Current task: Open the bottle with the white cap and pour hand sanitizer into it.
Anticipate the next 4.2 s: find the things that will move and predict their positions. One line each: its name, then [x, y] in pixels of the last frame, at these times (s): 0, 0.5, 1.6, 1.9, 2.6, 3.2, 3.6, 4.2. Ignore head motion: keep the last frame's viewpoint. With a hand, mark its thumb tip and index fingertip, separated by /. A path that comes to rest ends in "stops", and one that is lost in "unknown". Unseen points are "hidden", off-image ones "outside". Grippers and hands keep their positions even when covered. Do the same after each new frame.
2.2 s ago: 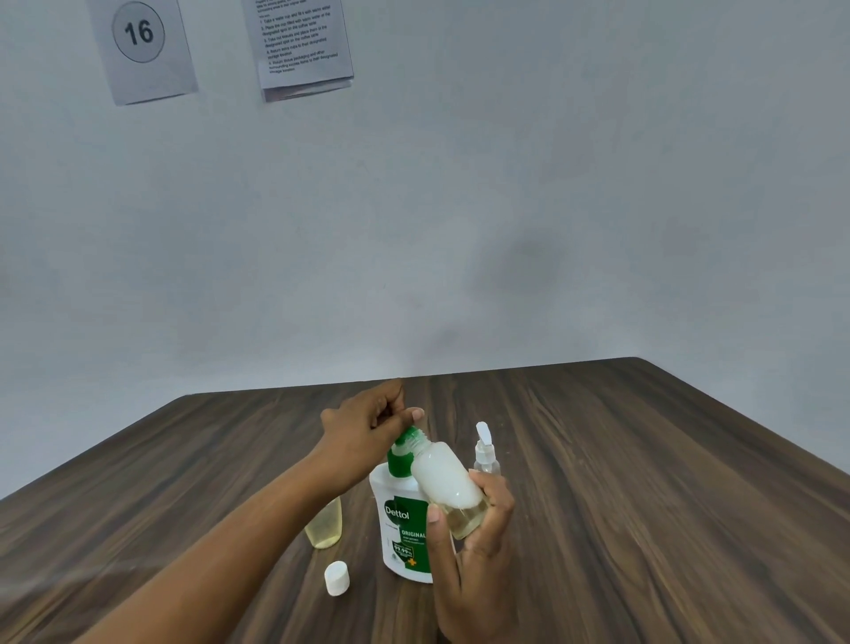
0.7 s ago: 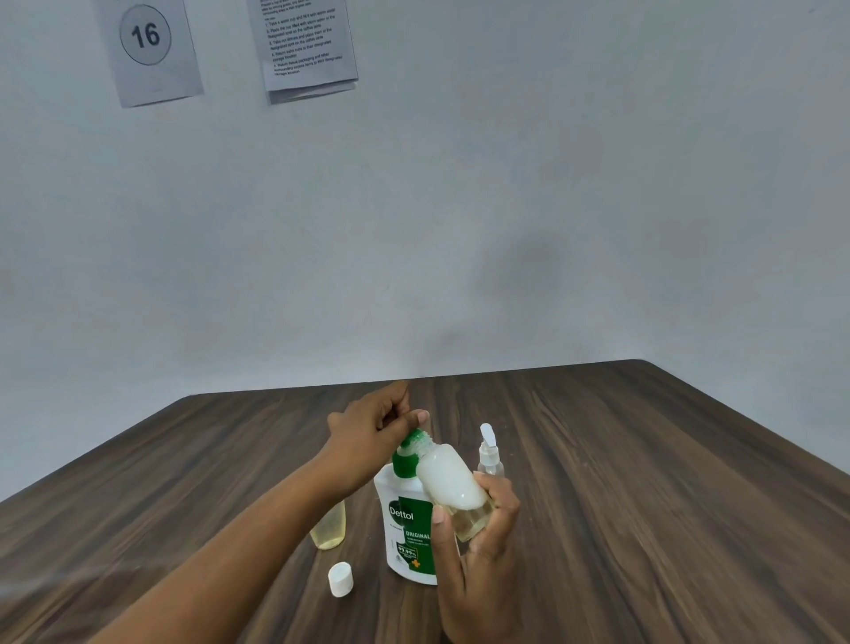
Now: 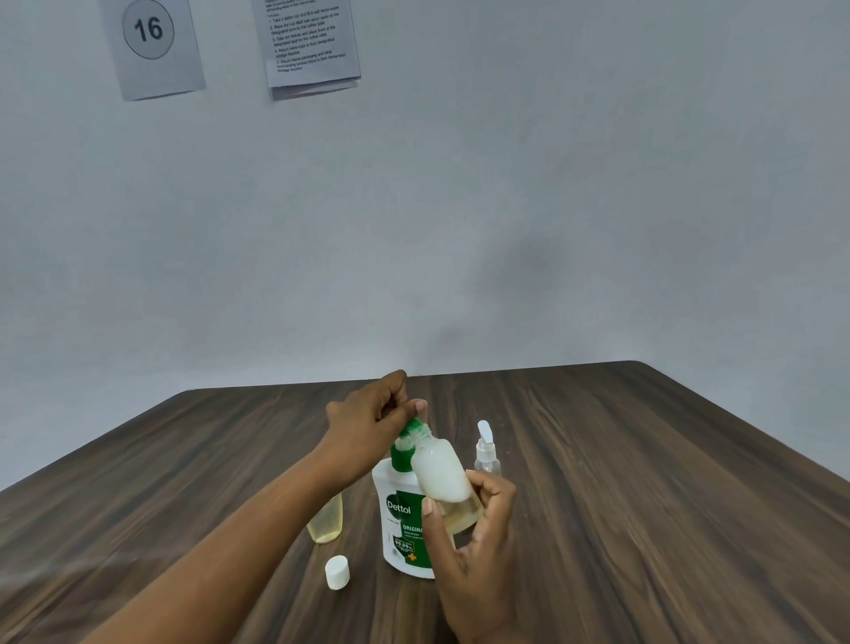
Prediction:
small clear round bottle: [444, 478] [448, 479] [441, 488] [396, 537] [378, 568] stops
white bottle cap: [337, 572] [337, 572] [337, 572] [337, 572] [335, 571] [333, 548] [332, 531] [353, 516]
left hand: [422, 395]/[395, 416] [419, 393]/[395, 414] [331, 494]/[330, 517] [319, 527]/[323, 537] [352, 568]/[341, 564] [315, 535]/[325, 498] [330, 534]/[335, 504] [343, 501]/[370, 488]
right hand: [419, 504]/[459, 478] [431, 501]/[466, 479] [422, 514]/[467, 478] [369, 565]/[401, 491] [361, 609]/[378, 543] [358, 607]/[372, 543] stops

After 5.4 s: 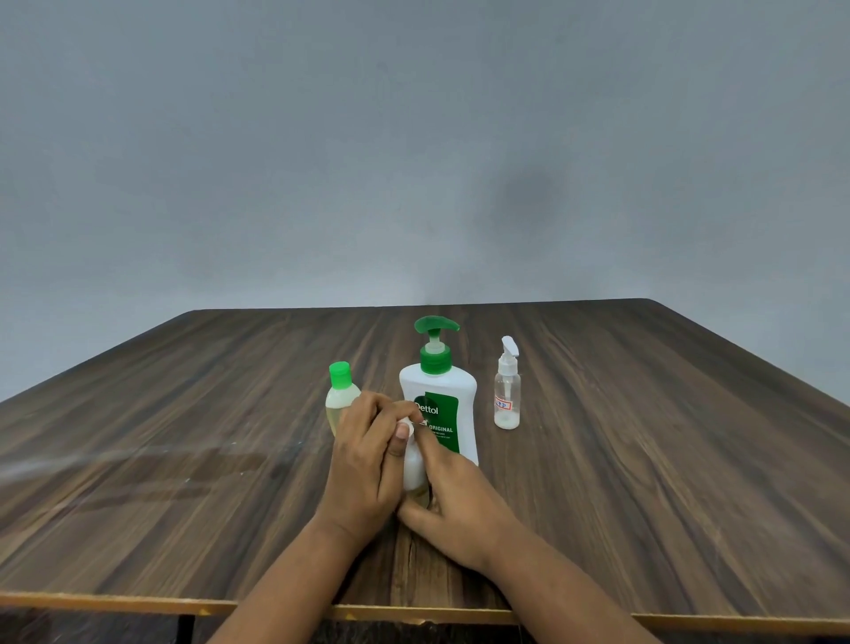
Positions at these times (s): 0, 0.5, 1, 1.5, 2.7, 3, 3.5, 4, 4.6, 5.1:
left hand: [399, 419]/[420, 411] [408, 416]/[422, 420] [408, 419]/[409, 404] [428, 422]/[397, 424] [440, 405]/[372, 421] [406, 430]/[422, 421] [421, 430]/[399, 418] [409, 439]/[410, 429] [422, 441]/[392, 431] [404, 428]/[418, 410]
right hand: [391, 488]/[393, 409] [388, 487]/[395, 413] [393, 492]/[397, 429] [381, 491]/[398, 414] [376, 489]/[396, 415] [375, 490]/[393, 425] [378, 489]/[391, 426] [377, 492]/[394, 435] [389, 490]/[393, 435] [389, 493]/[395, 422]

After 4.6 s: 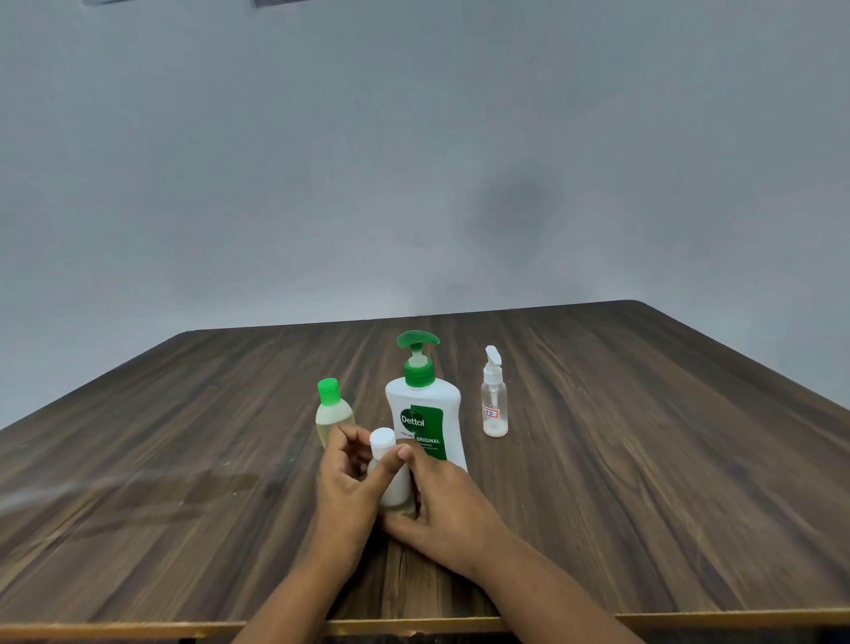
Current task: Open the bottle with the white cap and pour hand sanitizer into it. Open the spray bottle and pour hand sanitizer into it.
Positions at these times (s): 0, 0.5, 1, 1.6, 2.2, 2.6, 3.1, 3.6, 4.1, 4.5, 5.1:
small clear round bottle: [394, 481] [396, 482] [394, 481] [396, 482] [400, 483] [398, 484] [398, 485] [379, 484] [362, 453] [357, 450] [305, 446]
white bottle cap: [382, 441] [385, 443] [385, 445] [387, 445] [386, 445] [383, 446] [384, 447] [370, 441] [352, 416] [344, 412] [292, 413]
left hand: [408, 454]/[380, 445] [389, 442]/[404, 424] [378, 445]/[374, 409] [379, 445]/[375, 410] [389, 447]/[377, 410] [395, 451]/[378, 410] [395, 451]/[380, 418] [390, 452]/[377, 432] [370, 424]/[360, 406] [358, 419]/[352, 405] [304, 411]/[293, 403]
right hand: [379, 504]/[382, 449] [378, 507]/[383, 436] [381, 505]/[382, 442] [382, 506]/[384, 445] [380, 503]/[384, 445] [378, 503]/[384, 441] [387, 503]/[386, 446] [416, 500]/[428, 471] [480, 420]/[531, 384] [469, 416]/[493, 386] [490, 412]/[503, 403]

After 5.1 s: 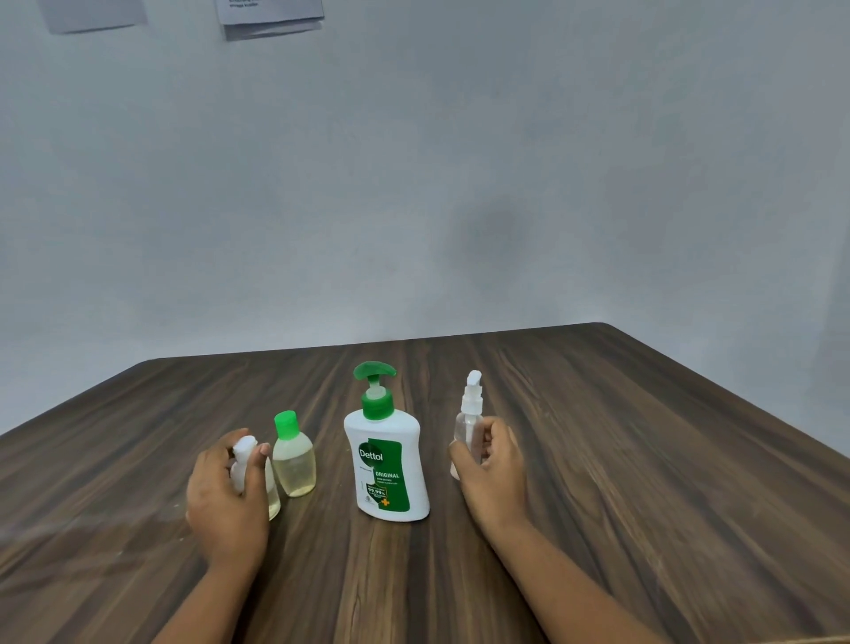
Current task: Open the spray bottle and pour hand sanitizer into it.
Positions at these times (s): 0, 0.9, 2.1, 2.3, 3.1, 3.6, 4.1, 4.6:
clear spray bottle with white pump: [467, 429] [393, 488] [366, 531] [363, 525] stops
left hand: [259, 446]/[248, 437] [363, 491]/[357, 463] [343, 487]/[365, 475] [343, 474]/[349, 486] [363, 512]/[384, 491] [362, 517]/[386, 483] [357, 512]/[383, 466] [359, 512]/[379, 464]
right hand: [454, 442]/[466, 432] [405, 504]/[397, 464] [349, 553]/[366, 517] [354, 553]/[396, 532] [357, 549]/[398, 537] [354, 548]/[394, 535] [356, 547]/[389, 530] [356, 543]/[397, 530]

